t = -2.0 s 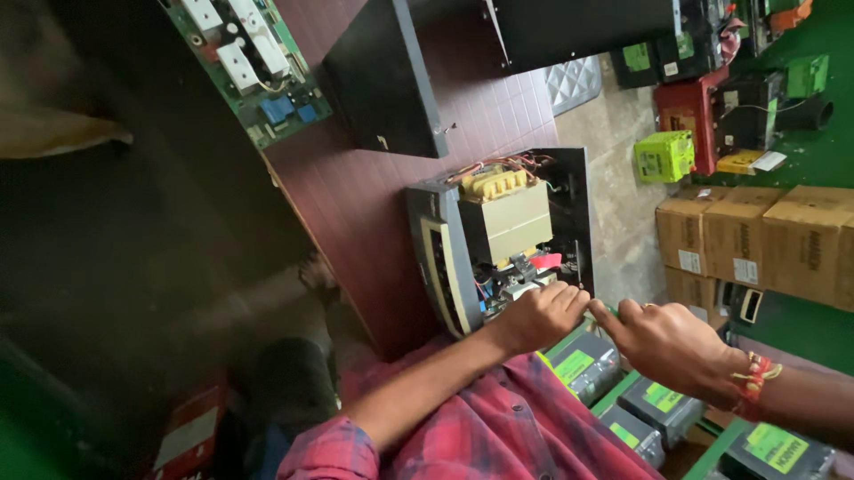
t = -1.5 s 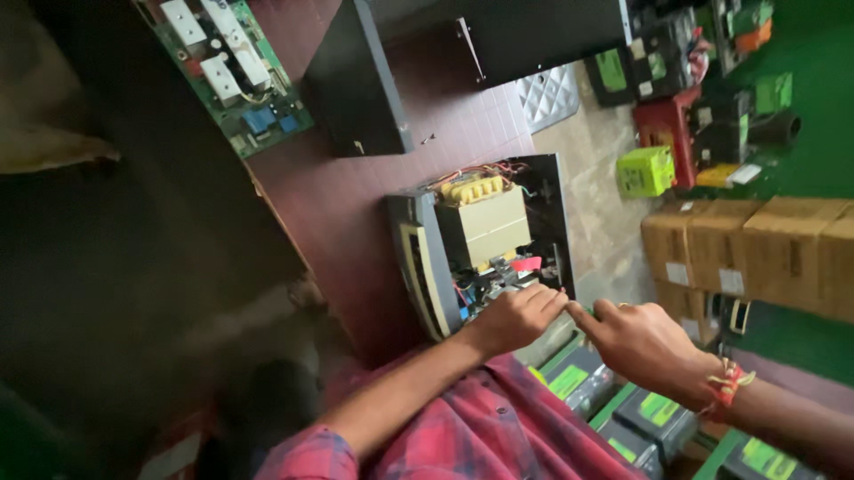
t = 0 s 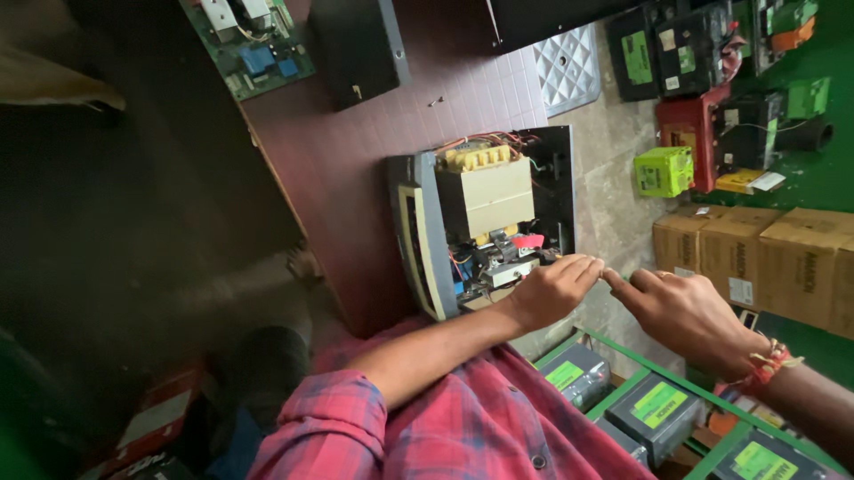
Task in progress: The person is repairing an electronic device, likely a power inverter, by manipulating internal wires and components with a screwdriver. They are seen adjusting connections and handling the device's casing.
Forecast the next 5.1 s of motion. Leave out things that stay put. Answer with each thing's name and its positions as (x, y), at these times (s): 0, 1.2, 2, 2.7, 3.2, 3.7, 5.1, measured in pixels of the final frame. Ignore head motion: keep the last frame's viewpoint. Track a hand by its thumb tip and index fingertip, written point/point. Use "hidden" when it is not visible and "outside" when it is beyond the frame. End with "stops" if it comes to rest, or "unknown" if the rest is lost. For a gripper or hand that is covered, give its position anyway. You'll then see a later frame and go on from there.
green-handled screwdriver: (596, 272) (603, 268) (578, 308) (581, 309) (580, 308) (584, 302) (691, 389)
left hand: (584, 280)/(597, 259) (592, 275)/(597, 261) (575, 317)/(584, 298) (579, 311)/(579, 302) (577, 313)/(570, 306) (575, 311)/(577, 300) (488, 325)/(480, 315)
right hand: (644, 307)/(603, 267) (615, 290)/(610, 268) (621, 352)/(595, 308) (614, 331)/(596, 301) (596, 330)/(600, 310) (589, 318)/(600, 311) (696, 386)/(693, 371)

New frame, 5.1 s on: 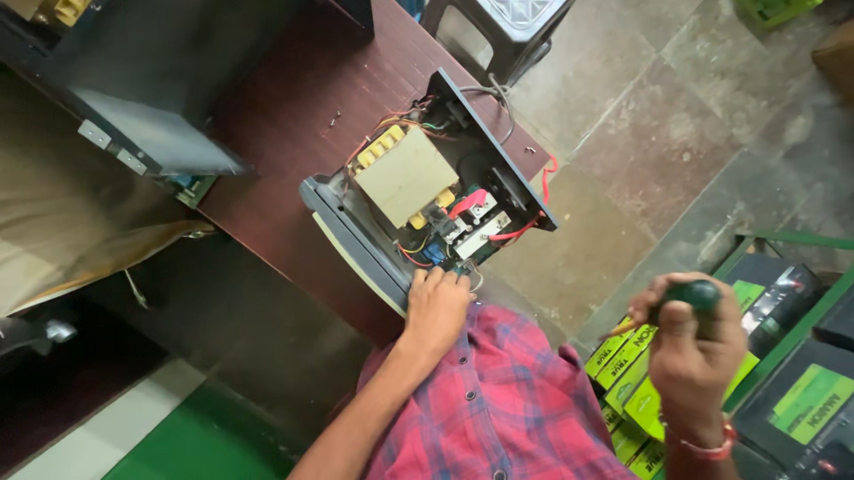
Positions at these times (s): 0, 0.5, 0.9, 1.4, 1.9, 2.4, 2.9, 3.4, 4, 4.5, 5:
green-handled screwdriver: (671, 307) (587, 286) (532, 267) (511, 254) (508, 276) (516, 301) (493, 310) (499, 304) (515, 298) (476, 287) (362, 305)
open inverter with cream transformer: (430, 200) (430, 200) (430, 200) (433, 200) (437, 200) (421, 209) (408, 214) (414, 208) (423, 205) (433, 202) (429, 200)
left hand: (475, 297)/(463, 291) (478, 297)/(466, 290) (474, 295)/(466, 291) (478, 295)/(468, 289) (409, 285)/(358, 281) (424, 310)/(402, 301) (416, 312)/(390, 299) (415, 312)/(390, 298) (418, 309)/(388, 299) (419, 310)/(388, 297) (383, 339)/(392, 325)
right hand: (672, 302)/(674, 282) (562, 280)/(571, 266) (518, 260)/(523, 248) (508, 255)/(510, 239) (495, 282)/(497, 269) (481, 309)/(479, 297) (455, 321)/(451, 311) (461, 313)/(460, 302) (486, 309)/(491, 290) (472, 324)/(468, 290) (341, 366)/(349, 289)

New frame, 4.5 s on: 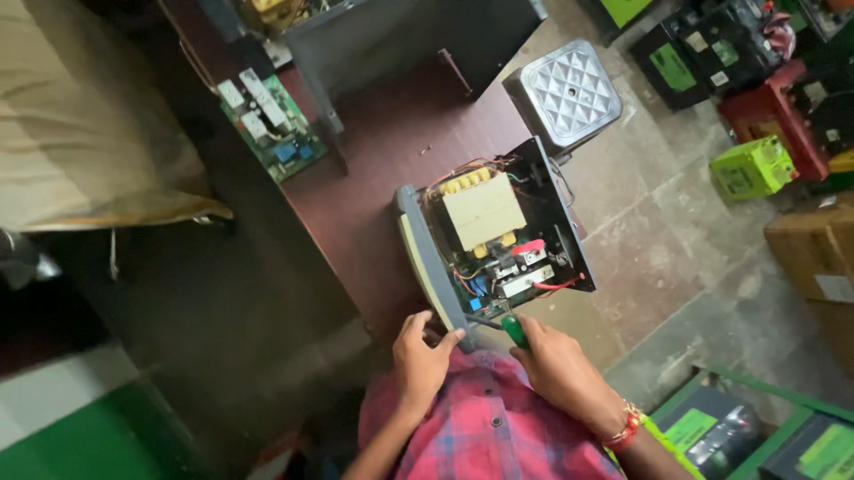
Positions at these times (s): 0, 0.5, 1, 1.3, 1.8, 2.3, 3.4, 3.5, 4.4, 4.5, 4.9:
green-handled screwdriver: (511, 325) (431, 306) (340, 252) (352, 236) (377, 213) (406, 185) stops
left hand: (460, 331)/(432, 313) (441, 341)/(449, 331) (354, 282)/(350, 275) (365, 267)/(358, 255) (353, 248)/(346, 242) (529, 151)/(530, 135) (505, 156)/(507, 159) (505, 158)/(506, 161) (567, 186)/(556, 173) (580, 201)/(564, 186) (585, 214)/(570, 203)
right hand: (513, 352)/(516, 320) (444, 335)/(476, 267) (591, 287)/(597, 276) (598, 281)/(603, 272) (601, 196)/(597, 189) (526, 162)/(520, 164) (528, 149)/(525, 155) (526, 153)/(524, 159) (531, 153)/(524, 152) (537, 151)/(528, 148) (533, 156)/(521, 150)

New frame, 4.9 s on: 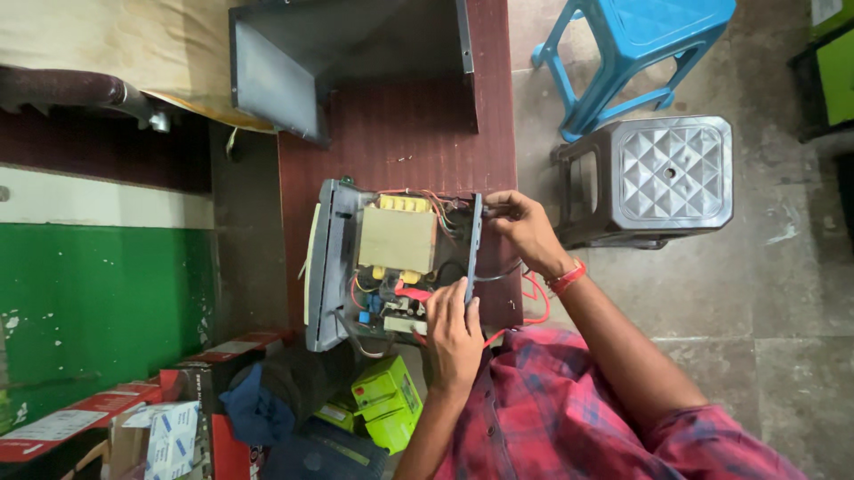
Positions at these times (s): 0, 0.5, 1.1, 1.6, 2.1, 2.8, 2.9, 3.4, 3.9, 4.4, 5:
black fuse holder cap: (491, 212) (492, 213) (491, 212) (490, 213) (491, 212) (493, 212) (494, 211) (500, 212) (519, 230) (505, 276) (507, 290)
small white cartridge fuse: hidden hidden hidden hidden hidden hidden hidden (488, 211) (504, 230) (491, 284) (492, 301)
left hand: (476, 300)/(462, 279) (477, 300)/(464, 281) (476, 301)/(464, 281) (477, 301)/(465, 281) (477, 300)/(463, 282) (477, 300)/(464, 281) (476, 299)/(464, 281) (476, 300)/(464, 279) (484, 274)/(468, 249) (491, 290)/(483, 277) (470, 304)/(483, 292)
right hand: (490, 216)/(485, 204) (490, 217)/(485, 206) (491, 208)/(490, 207) (491, 207)/(492, 205) (493, 208)/(492, 209) (488, 212)/(485, 206) (489, 215)/(487, 201) (500, 213)/(499, 209) (525, 237)/(518, 227) (510, 287)/(500, 270) (513, 294)/(500, 285)

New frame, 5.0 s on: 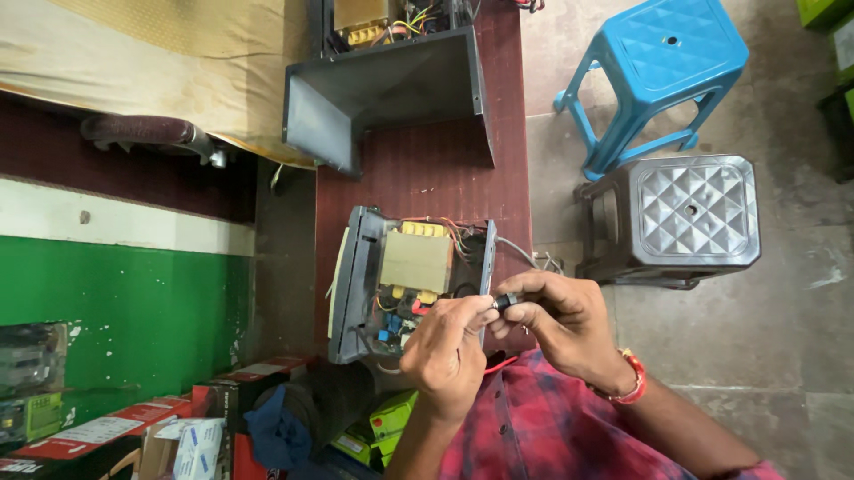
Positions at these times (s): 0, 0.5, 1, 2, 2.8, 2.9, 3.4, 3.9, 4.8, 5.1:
black fuse holder cap: (507, 300) (516, 300) (510, 314) (492, 296) hidden hidden hidden (471, 308) hidden hidden
small white cartridge fuse: (491, 307) (502, 304) (495, 318) (477, 299) (458, 310) (456, 313) (464, 309) (460, 308) (414, 307) (410, 306)
left hand: (471, 308)/(479, 294) (487, 313)/(495, 292) (478, 329)/(477, 305) (462, 312)/(468, 289) (452, 314)/(451, 302) (454, 313)/(455, 300) (459, 321)/(462, 309) (449, 305)/(452, 300) (406, 309)/(414, 299) (412, 311)/(411, 295)
right hand: (513, 304)/(501, 295) (515, 310)/(510, 285) (507, 324)/(505, 297) (494, 300)/(482, 294) (470, 312)/(472, 312) (468, 320)/(468, 311) (469, 307)/(475, 303) (469, 317)/(466, 306) (482, 290)/(470, 302) (488, 285)/(475, 298)

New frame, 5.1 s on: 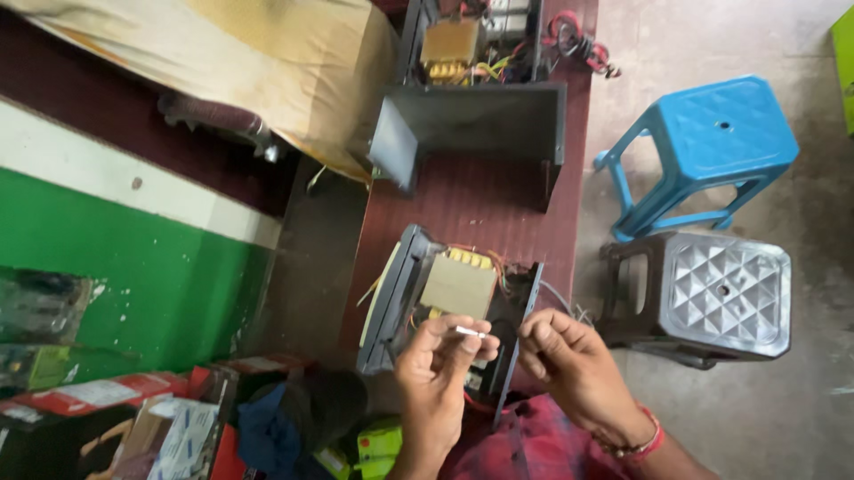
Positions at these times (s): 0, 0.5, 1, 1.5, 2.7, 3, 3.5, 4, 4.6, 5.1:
small white cartridge fuse: (470, 332) (512, 341) (507, 346) (502, 334) (489, 328) (493, 339) (499, 345) (500, 349) stops
left hand: (472, 337)/(471, 321) (504, 348)/(499, 332) (498, 361)/(491, 346) (487, 345)/(485, 332) (477, 337)/(468, 318) (483, 351)/(472, 337) (486, 354)/(478, 339) (492, 358)/(482, 342) stops
right hand: (542, 326)/(526, 336) (516, 351)/(513, 349) (522, 347)/(524, 348) (525, 338)/(524, 338) (537, 336)/(520, 316) (559, 346)/(542, 326) (536, 350)/(520, 323) (533, 356)/(523, 332) stops

